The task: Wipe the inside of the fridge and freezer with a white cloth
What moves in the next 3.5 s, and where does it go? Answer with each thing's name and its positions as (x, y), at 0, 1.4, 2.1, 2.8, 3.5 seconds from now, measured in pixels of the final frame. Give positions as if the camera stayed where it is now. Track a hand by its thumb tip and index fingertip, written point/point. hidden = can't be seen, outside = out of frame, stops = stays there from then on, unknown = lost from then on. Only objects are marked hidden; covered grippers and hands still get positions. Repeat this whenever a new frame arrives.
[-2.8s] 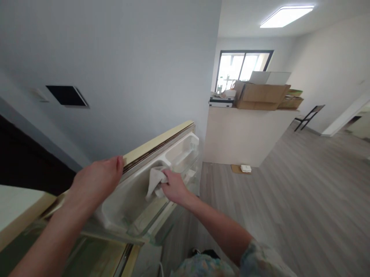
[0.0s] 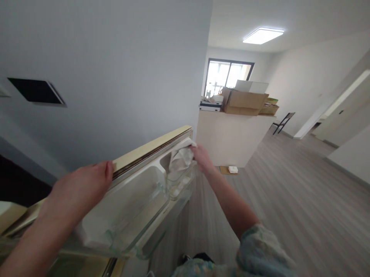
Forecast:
white cloth: (182, 156) (198, 174) (165, 196) (151, 186) (188, 190)
white fridge door with clear shelves: (145, 200) (150, 197) (148, 196) (149, 193) (145, 196)
right hand: (188, 146)/(183, 150) (200, 173)/(198, 174) (144, 208)/(140, 205) (129, 202)/(117, 201) (191, 181)/(189, 181)

